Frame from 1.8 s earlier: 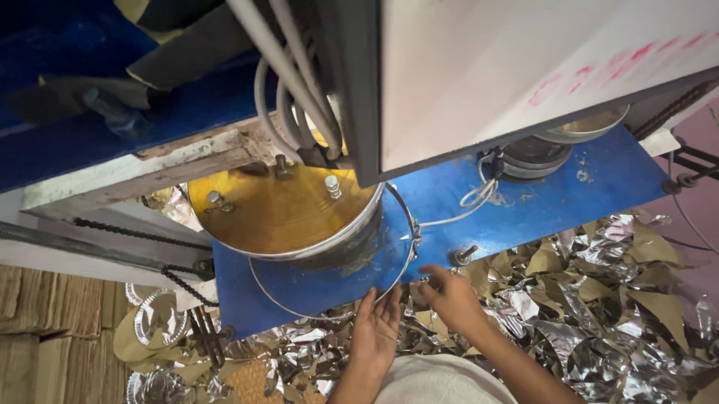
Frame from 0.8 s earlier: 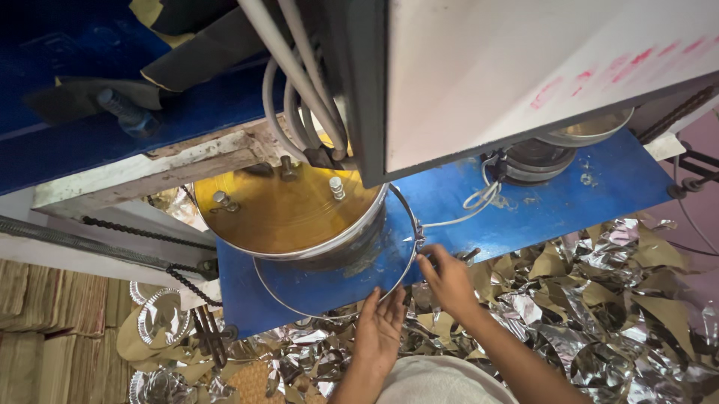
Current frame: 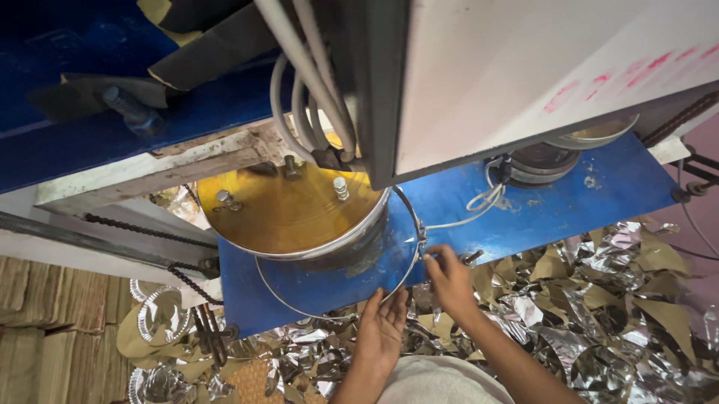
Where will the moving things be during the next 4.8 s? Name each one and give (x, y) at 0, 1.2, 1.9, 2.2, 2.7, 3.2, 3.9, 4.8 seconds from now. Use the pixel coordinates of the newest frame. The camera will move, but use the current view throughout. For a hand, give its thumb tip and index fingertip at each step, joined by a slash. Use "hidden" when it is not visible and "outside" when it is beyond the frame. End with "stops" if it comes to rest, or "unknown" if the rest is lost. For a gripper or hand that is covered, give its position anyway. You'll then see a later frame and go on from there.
metal band heater ring with white cable: (339, 257) (340, 257) (340, 259) (339, 258) (341, 257) (340, 256) (342, 257) (357, 246)
left hand: (379, 292)/(388, 286) (379, 292)/(388, 287) (380, 293)/(390, 288) (381, 293)/(389, 287) (381, 291)/(390, 286) (382, 291)/(390, 286) (385, 291)/(392, 286) (393, 253)/(401, 249)
right hand: (426, 257)/(426, 255) (421, 257)/(423, 254) (421, 261)/(423, 258) (421, 258)/(424, 258) (421, 256)/(424, 253) (421, 259)/(422, 256) (424, 256)/(422, 260) (487, 226)/(481, 223)

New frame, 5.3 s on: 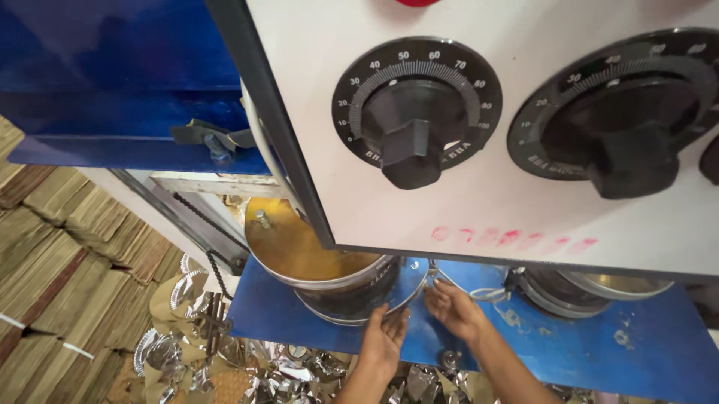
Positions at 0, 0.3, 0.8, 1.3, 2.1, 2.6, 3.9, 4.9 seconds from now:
metal band heater ring with white cable: (362, 292) (363, 294) (364, 294) (365, 298) (359, 302) (357, 303) (353, 298) (347, 299)
left hand: (382, 308)/(389, 307) (384, 307)/(391, 307) (385, 308)/(392, 308) (387, 306)/(394, 306) (386, 304)/(393, 306) (386, 304)/(392, 305) (378, 288)/(392, 289) (317, 301)/(329, 310)
right hand: (435, 281)/(425, 278) (459, 278)/(447, 273) (461, 274)/(454, 275) (455, 257)/(452, 259) (443, 272)/(444, 270) (460, 265)/(452, 262) (414, 290)/(410, 289) (393, 280)/(391, 285)

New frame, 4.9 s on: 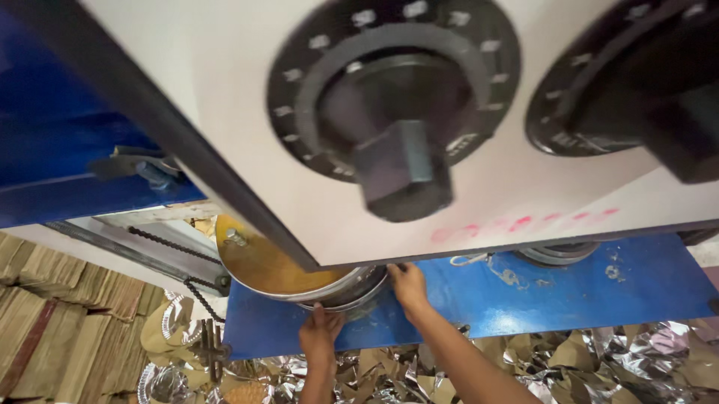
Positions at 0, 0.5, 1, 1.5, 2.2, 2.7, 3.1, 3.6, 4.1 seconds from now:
metal band heater ring with white cable: (346, 294) (345, 291) (337, 294) (333, 294) (334, 291) (331, 287) (338, 291) (338, 301) (339, 305)
left hand: (316, 304)/(331, 309) (318, 308)/(330, 308) (323, 314)/(334, 318) (319, 314)/(327, 318) (278, 287)/(289, 289) (278, 285)/(281, 282) (281, 293)/(280, 287) (282, 298)/(280, 288) (294, 305)/(295, 296)
right hand: (389, 264)/(388, 269) (393, 219)/(398, 210) (387, 224)/(390, 210) (390, 255)/(395, 249) (381, 282)/(384, 272) (371, 272)/(377, 267) (379, 276)/(377, 271) (381, 280)/(381, 273) (389, 265)/(386, 260)

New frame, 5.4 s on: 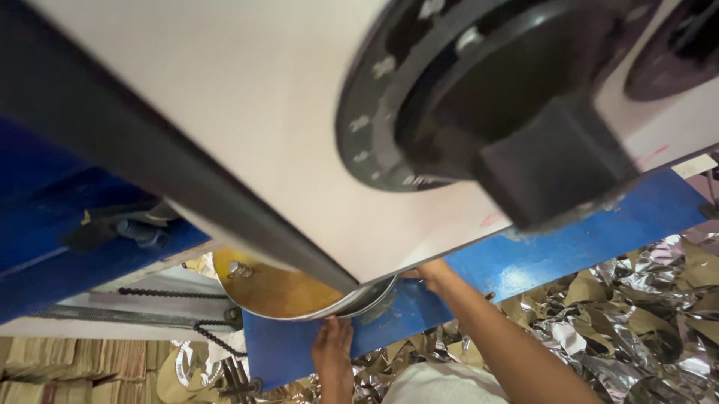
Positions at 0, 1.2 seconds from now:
metal band heater ring with white cable: (366, 303) (349, 287)
left hand: (331, 322)/(337, 318) (329, 374)/(332, 361)

